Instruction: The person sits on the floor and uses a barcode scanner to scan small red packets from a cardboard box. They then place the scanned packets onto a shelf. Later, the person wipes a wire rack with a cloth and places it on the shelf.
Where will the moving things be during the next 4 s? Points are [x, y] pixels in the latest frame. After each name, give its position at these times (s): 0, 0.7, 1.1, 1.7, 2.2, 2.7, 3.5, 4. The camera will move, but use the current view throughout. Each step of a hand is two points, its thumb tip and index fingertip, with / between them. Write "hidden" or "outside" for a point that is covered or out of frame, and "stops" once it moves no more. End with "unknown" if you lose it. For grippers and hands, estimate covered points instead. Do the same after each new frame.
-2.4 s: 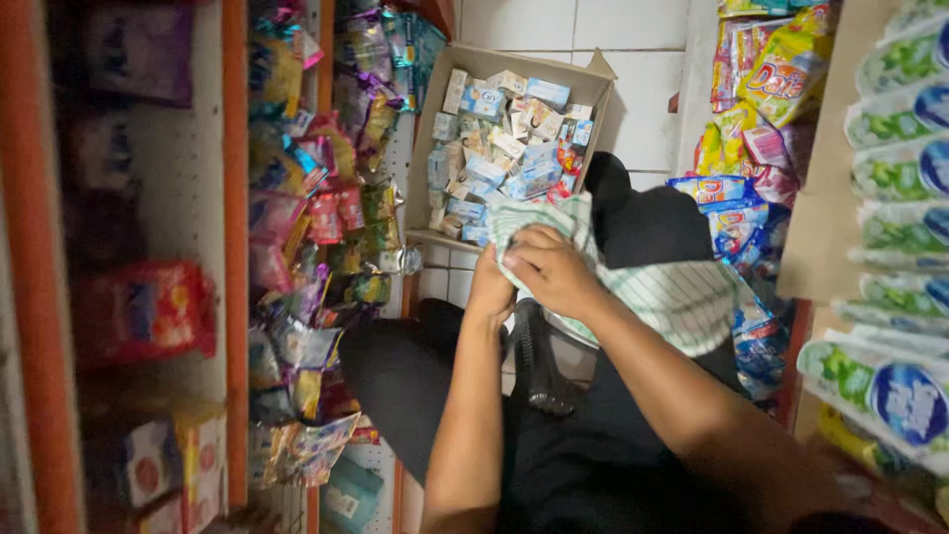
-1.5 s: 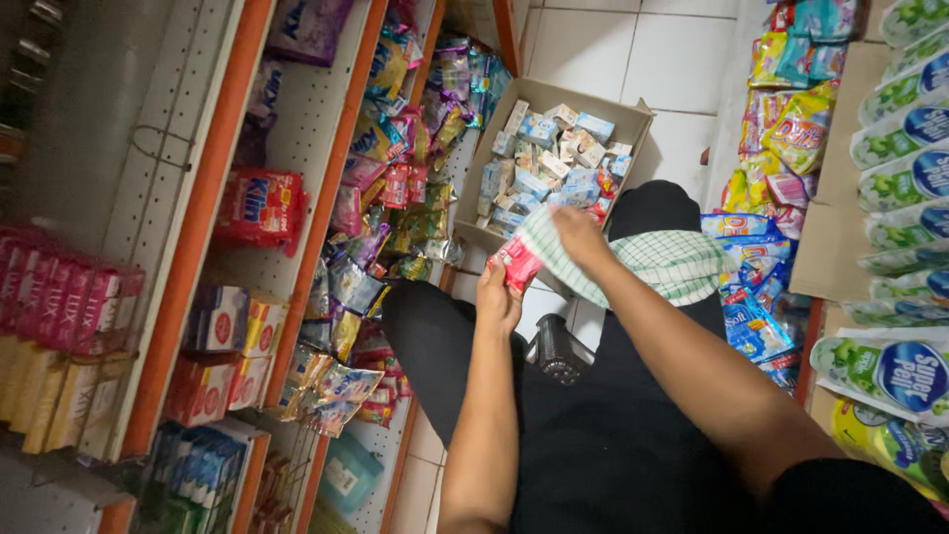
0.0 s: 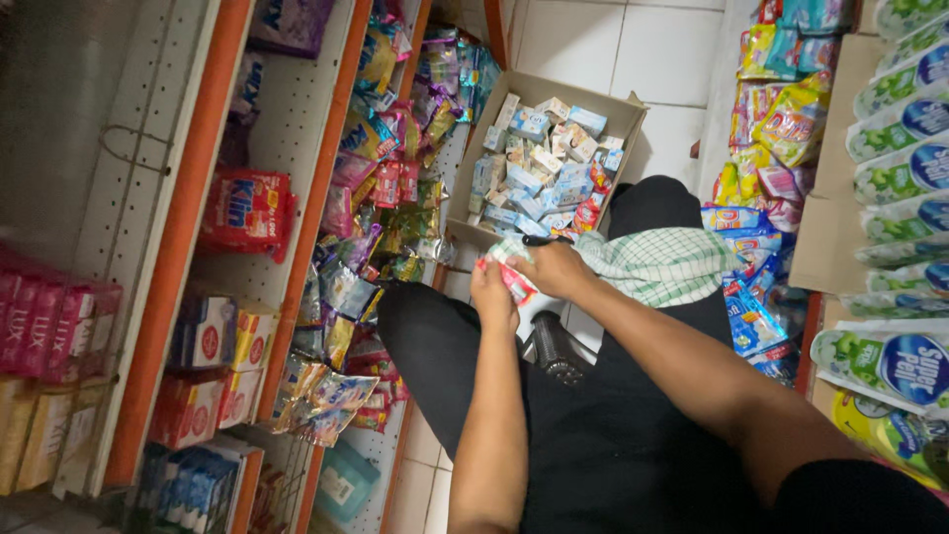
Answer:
black barcode scanner: [538, 240] [538, 240] [538, 240] [553, 219] [528, 205] [512, 261] [556, 236] [528, 203]
small red Jelita packet: [513, 282] [503, 281] [472, 252] [490, 238] [463, 264] [482, 261] [480, 264] [501, 270]
left hand: [492, 262]/[498, 255] [466, 250]/[490, 245] [422, 231]/[464, 213] [444, 221]/[486, 210] [413, 236]/[467, 202] [449, 242]/[482, 231] [440, 248]/[471, 239] [488, 260]/[456, 236]
right hand: [511, 262]/[536, 264] [505, 260]/[516, 280] [547, 304]/[557, 291] [506, 209]/[518, 218] [540, 207]/[535, 196] [529, 288]/[523, 280] [545, 256]/[557, 245] [487, 241]/[492, 245]

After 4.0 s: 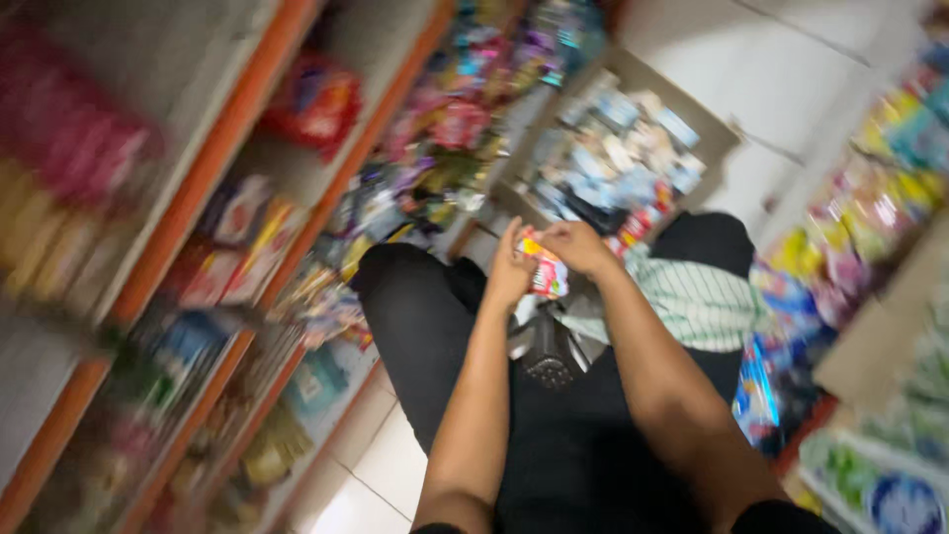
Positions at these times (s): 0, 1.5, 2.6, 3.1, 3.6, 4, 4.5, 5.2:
green and white checked cloth: [690, 301] [690, 301] [690, 301] [690, 301] [742, 343] [732, 268] [754, 274] [755, 269]
small red Jelita packet: [543, 267] outside outside hidden hidden hidden hidden hidden
small red Jelita packet: hidden hidden hidden hidden hidden hidden [667, 160] [623, 201]
left hand: [536, 254]/[513, 220] outside outside [334, 309]/[346, 289] [601, 242]/[606, 251] [630, 193]/[621, 199] [671, 168]/[652, 172] [610, 219]/[617, 215]
right hand: [540, 235]/[542, 240] outside outside [460, 291]/[467, 272] [641, 311]/[648, 310] [688, 213]/[694, 207] [661, 229]/[661, 228] [631, 209]/[619, 185]

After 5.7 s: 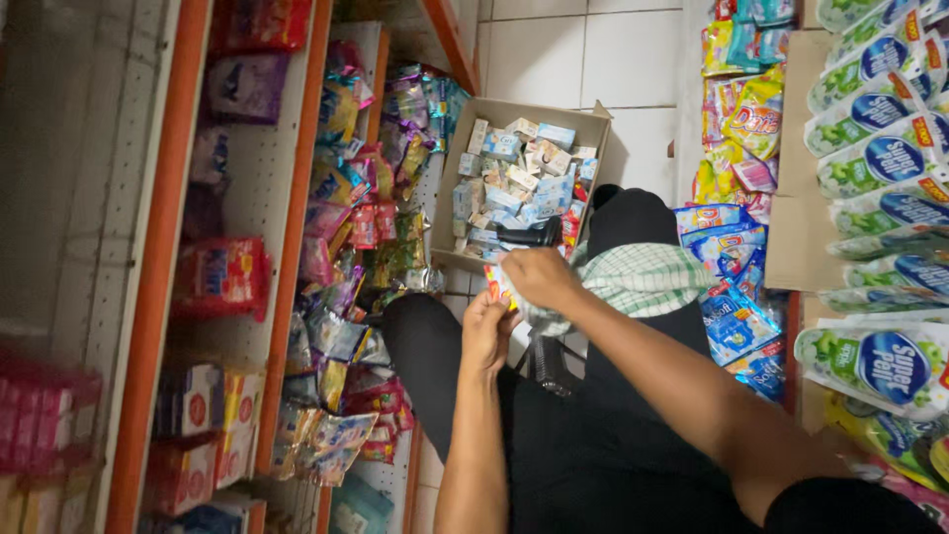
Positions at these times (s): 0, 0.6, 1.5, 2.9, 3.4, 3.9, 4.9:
green and white checked cloth: [638, 279] [628, 304] [617, 337] [482, 465] stops
small red Jelita packet: [500, 288] [472, 286] [427, 312] outside hidden outside outside
left hand: [504, 297]/[505, 299] [460, 282]/[466, 271] [391, 315]/[392, 305] outside unknown
right hand: [501, 259]/[511, 267] [496, 297]/[485, 281] [669, 273]/[656, 282] outside unknown

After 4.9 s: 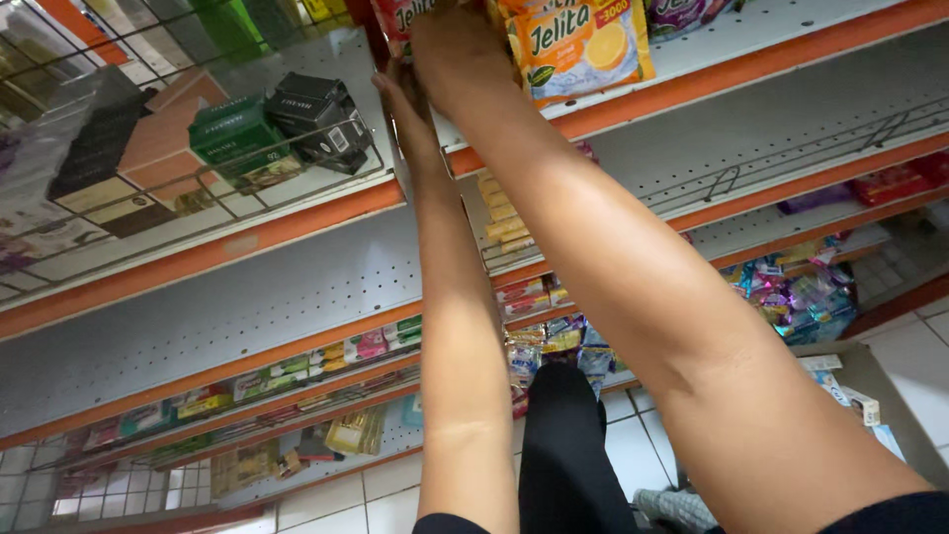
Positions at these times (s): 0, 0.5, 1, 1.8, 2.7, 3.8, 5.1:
green and white checked cloth: [660, 509] [660, 509] outside outside outside outside outside
small red Jelita packet: hidden hidden hidden hidden hidden [805, 493] [759, 504]
left hand: [373, 76]/[395, 43] [453, 219]/[461, 187] [754, 443]/[756, 448] [804, 464]/[798, 469] [829, 481]/[828, 476] [802, 463]/[784, 472] [770, 461]/[778, 475]
right hand: [435, 49]/[440, 38] [511, 113]/[518, 97] outside outside outside [825, 457]/[826, 457] [816, 494]/[814, 483]

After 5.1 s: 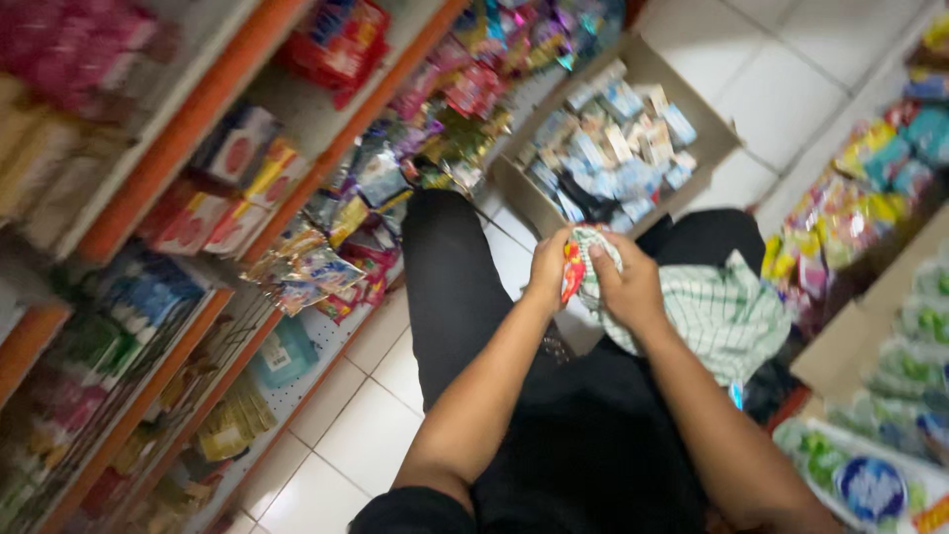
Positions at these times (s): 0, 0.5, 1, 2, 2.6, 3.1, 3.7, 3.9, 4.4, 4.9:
green and white checked cloth: [704, 314] [775, 365] [695, 191] stops
black barcode scanner: [587, 199] [587, 199] [587, 199] [598, 185] [569, 259] [548, 235] [582, 227] [584, 236] [577, 220] [570, 204]
small red Jelita packet: [572, 271] [577, 232] [578, 216] [553, 190] [529, 191] [515, 189] [555, 208] [559, 206] [493, 217] [423, 274]
left hand: [566, 224]/[578, 233] [557, 204]/[577, 210] [559, 188]/[583, 198] [487, 185]/[558, 160] [473, 181]/[530, 157] [459, 193]/[516, 164] [539, 188]/[560, 189] [550, 202]/[548, 193] [477, 228]/[476, 222] [411, 297]/[394, 288]
right hand: [597, 250]/[594, 237] [788, 309]/[802, 294] [646, 133]/[648, 131] [594, 164]/[611, 149] [603, 281]/[578, 239] [585, 252]/[572, 228] [594, 228]/[599, 231] [596, 212]/[598, 221] [512, 200]/[503, 196] [451, 242]/[444, 233]

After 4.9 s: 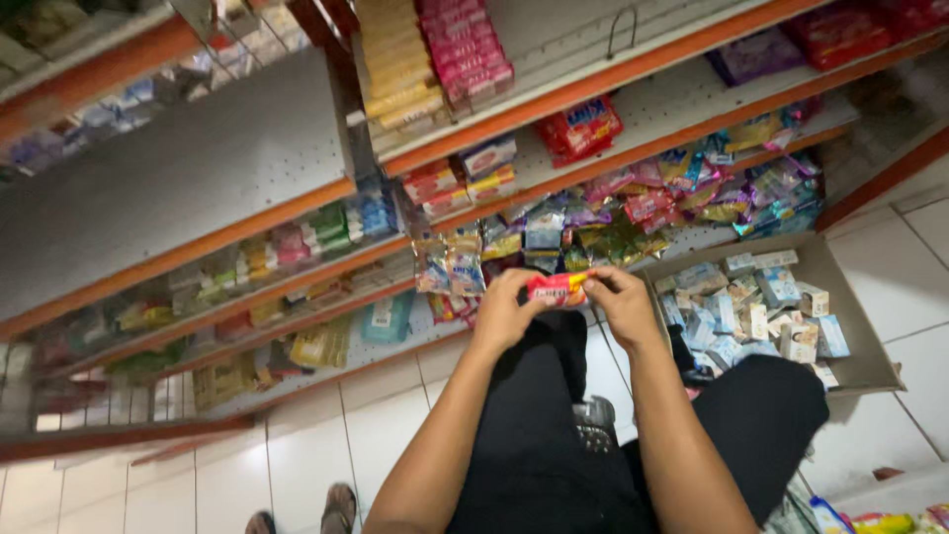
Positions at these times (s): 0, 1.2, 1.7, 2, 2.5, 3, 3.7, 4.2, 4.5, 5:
green and white checked cloth: [812, 391] [812, 391] [812, 391] [812, 391] [812, 391] [812, 391] [825, 372] [937, 409] [829, 450] [870, 488]
black barcode scanner: [679, 349] [679, 349] [679, 349] [679, 349] [679, 349] [662, 333] [664, 344] [746, 315] [724, 301] [802, 358]
small red Jelita packet: [558, 289] outside hidden hidden hidden hidden hidden hidden hidden hidden
left hand: [545, 295]/[538, 282] outside outside [486, 92]/[487, 79] [710, 303]/[703, 299] [694, 339]/[699, 321] [674, 325]/[671, 318] [737, 323]/[728, 318] [723, 315]/[721, 322] [775, 377]/[781, 358]
right hand: [588, 283]/[585, 275] outside outside [663, 215]/[656, 212] [794, 395]/[787, 393] [764, 375]/[763, 368] [801, 369]/[803, 382] outside outside [811, 346]/[806, 347]

